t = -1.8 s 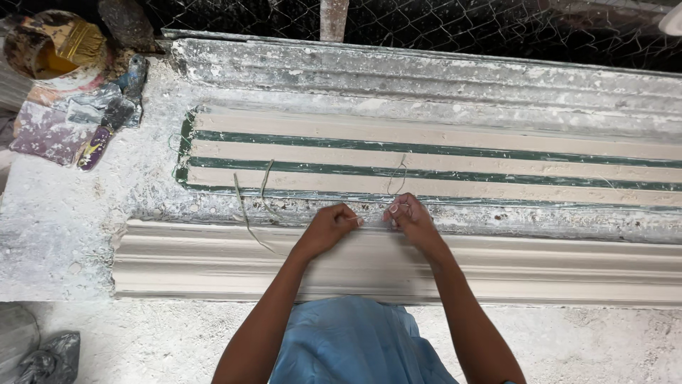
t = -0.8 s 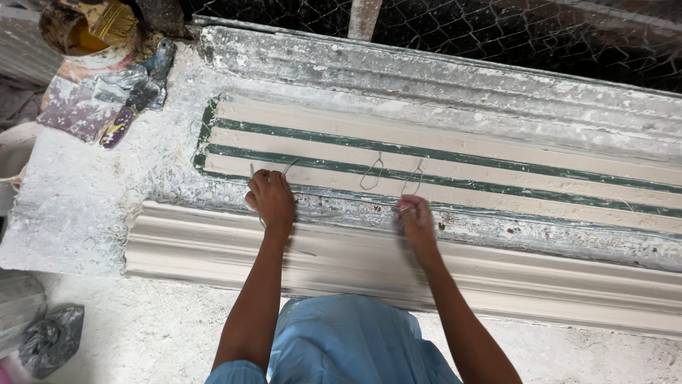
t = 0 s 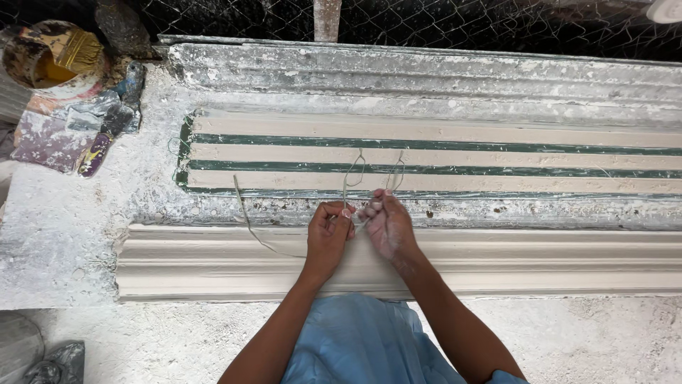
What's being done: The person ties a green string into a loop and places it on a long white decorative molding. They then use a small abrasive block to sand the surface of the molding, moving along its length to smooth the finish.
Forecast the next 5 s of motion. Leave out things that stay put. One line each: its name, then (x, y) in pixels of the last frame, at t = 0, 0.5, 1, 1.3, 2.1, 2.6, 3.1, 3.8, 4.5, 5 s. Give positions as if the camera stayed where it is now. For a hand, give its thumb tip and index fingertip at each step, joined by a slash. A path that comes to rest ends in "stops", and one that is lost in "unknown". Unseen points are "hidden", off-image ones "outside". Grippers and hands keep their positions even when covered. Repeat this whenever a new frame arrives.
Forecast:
green string: (347, 213) (366, 217) (366, 216) (368, 224) (423, 218) (444, 210) (455, 217) (472, 214) (466, 216) (452, 208)
left hand: (347, 211)/(345, 214) (362, 217)/(364, 217) (357, 212)/(353, 206) (356, 233)/(366, 224) (423, 225)/(420, 227) (455, 245)/(461, 239) (452, 227)/(457, 221) (460, 210)/(454, 209) (461, 218)/(461, 215) (448, 209)/(446, 212)
right hand: (386, 190)/(376, 196) (376, 194)/(357, 191) (368, 201)/(357, 212) (369, 224)/(366, 228) (429, 212)/(413, 213) (442, 230)/(429, 232) (450, 226)/(443, 226) (462, 215)/(477, 211) (456, 210)/(457, 203) (448, 212)/(448, 206)

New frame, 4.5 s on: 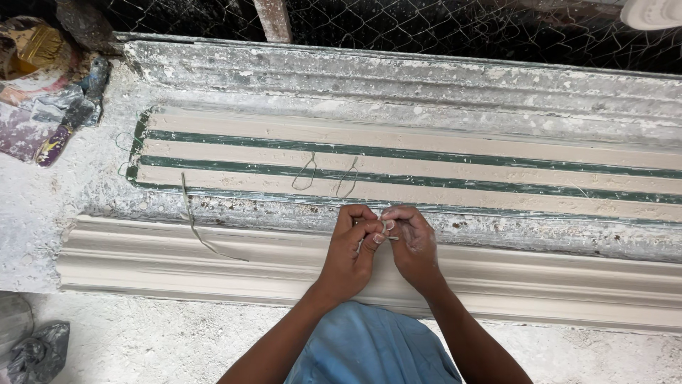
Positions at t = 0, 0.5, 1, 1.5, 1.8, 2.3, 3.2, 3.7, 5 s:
green string: (386, 231) (376, 221) (376, 226) (378, 223) (371, 232) (368, 233) (377, 224) (368, 237) (368, 232)
left hand: (381, 232)/(384, 229) (375, 222)/(375, 225) (383, 230)/(384, 224) (372, 231)/(374, 229) (366, 231)/(372, 239) (362, 240)/(370, 240) (354, 225)/(370, 228) (359, 219)/(350, 220) (345, 238)/(354, 241)
right hand: (387, 224)/(388, 216) (379, 225)/(380, 218) (392, 222)/(392, 216) (393, 218)/(391, 208) (389, 228)/(382, 236) (390, 225)/(377, 226) (411, 217)/(415, 221) (389, 234)/(396, 235) (394, 218)/(397, 219)

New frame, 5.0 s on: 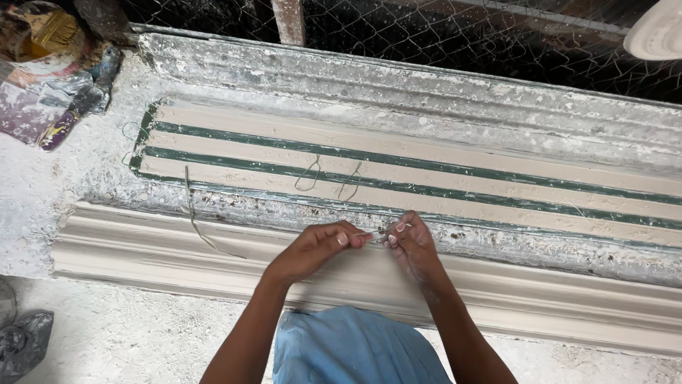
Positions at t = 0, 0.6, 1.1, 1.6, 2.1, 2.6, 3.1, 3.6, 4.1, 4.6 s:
green string: (375, 235) (352, 228) (305, 173) stops
long green string: (193, 222) (193, 222) (193, 222) (184, 200) (222, 203) (363, 240) (313, 255) (296, 261) (277, 272) (310, 226)
left hand: (350, 239)/(359, 244) (350, 225)/(348, 219) (297, 177)/(305, 175) (194, 209)/(189, 203) (226, 206)/(225, 196) (327, 286)/(349, 291) (308, 255)/(325, 264) (297, 267)/(299, 284) (263, 270)/(272, 264) (295, 235)/(303, 233)
right hand: (398, 224)/(401, 225) (390, 229)/(393, 232) (400, 213)/(391, 207) (386, 227)/(379, 223) (359, 236)/(351, 233) (381, 213)/(369, 221) (341, 227)/(320, 227) (315, 238)/(301, 248) (295, 268)/(295, 269) (303, 240)/(299, 227)

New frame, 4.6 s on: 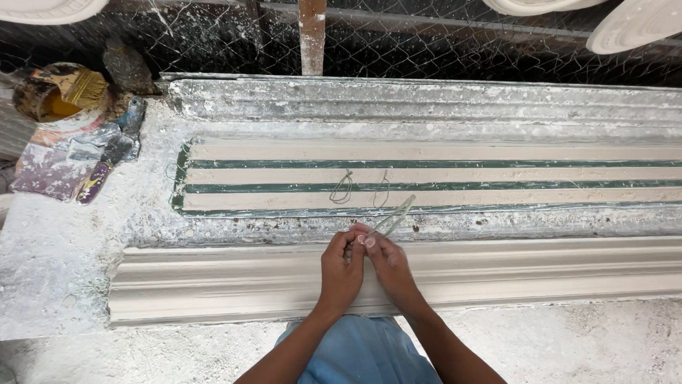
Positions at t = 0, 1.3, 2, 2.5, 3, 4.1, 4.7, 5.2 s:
long green string: (384, 224) (380, 244) (367, 225) (369, 230) (356, 224) (360, 222) (356, 229) (363, 232)
left hand: (362, 238)/(366, 235) (374, 257)/(380, 254) (361, 221)/(367, 226) (361, 236)/(366, 230) (354, 234)/(360, 233) (360, 228)/(360, 218) (349, 233)/(357, 236) (339, 236)/(333, 256)
right hand: (367, 242)/(356, 233) (381, 255)/(375, 254) (371, 225)/(379, 217) (368, 234)/(378, 234) (363, 229)/(362, 224) (373, 225)/(369, 224) (359, 232)/(354, 225) (388, 231)/(387, 245)

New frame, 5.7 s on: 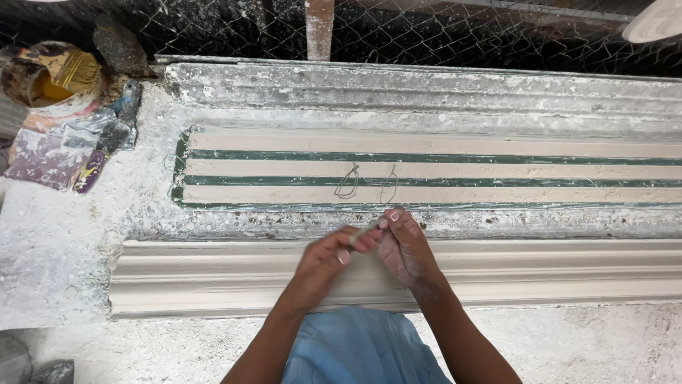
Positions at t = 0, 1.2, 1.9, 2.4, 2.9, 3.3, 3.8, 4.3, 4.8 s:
long green string: (367, 229) (350, 239) (366, 237) (365, 231) (346, 230) (374, 230) (372, 210) (349, 182) (353, 181)
left hand: (349, 255)/(363, 255) (340, 212)/(331, 214) (357, 231)/(353, 232) (351, 232)/(352, 227) (338, 211)/(334, 211) (363, 238)/(359, 232) (365, 214)/(368, 206) (342, 189)/(339, 183) (344, 186)/(340, 186)
right hand: (395, 216)/(388, 220) (366, 247)/(371, 252) (375, 235)/(383, 234) (387, 224)/(388, 226) (362, 232)/(363, 233) (391, 214)/(391, 216) (389, 204)/(390, 206) (395, 186)/(402, 177) (399, 185)/(402, 186)

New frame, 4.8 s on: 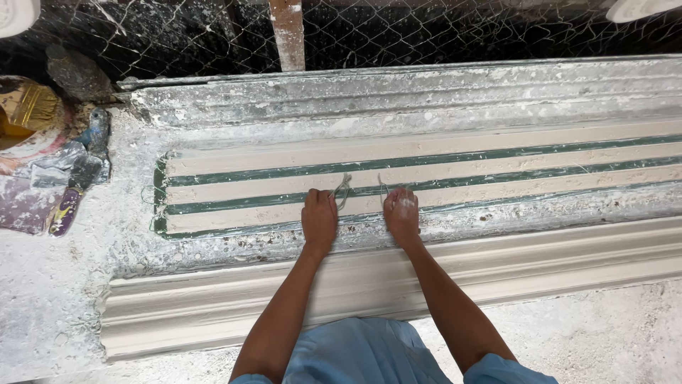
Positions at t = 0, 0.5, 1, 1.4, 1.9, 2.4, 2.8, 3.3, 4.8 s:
green string loop: (384, 189) (379, 199) (406, 214) (476, 210) (563, 197) (602, 134) outside outside hidden
green string loop: (342, 191) (372, 195) (401, 210) (476, 210) (564, 197) (602, 134) outside outside hidden
green string: (342, 191) (372, 195) (401, 210) (476, 210) (564, 197) (602, 134) outside outside hidden
long green string: (342, 189) (371, 194) (399, 209) (469, 208) (553, 197) (593, 134) outside outside hidden
left hand: (333, 194)/(329, 195) (364, 204)/(362, 196) (386, 211)/(383, 208) (451, 215)/(462, 202) (578, 192)/(566, 184) (631, 106)/(612, 96) (623, 107)/(598, 82) (472, 186)/(447, 175) (239, 350)/(226, 336)
right hand: (389, 188)/(393, 189) (378, 204)/(378, 202) (414, 220)/(414, 207) (469, 220)/(465, 191) (543, 208)/(535, 210) (585, 145)/(566, 152) outside outside (284, 287)/(272, 272)

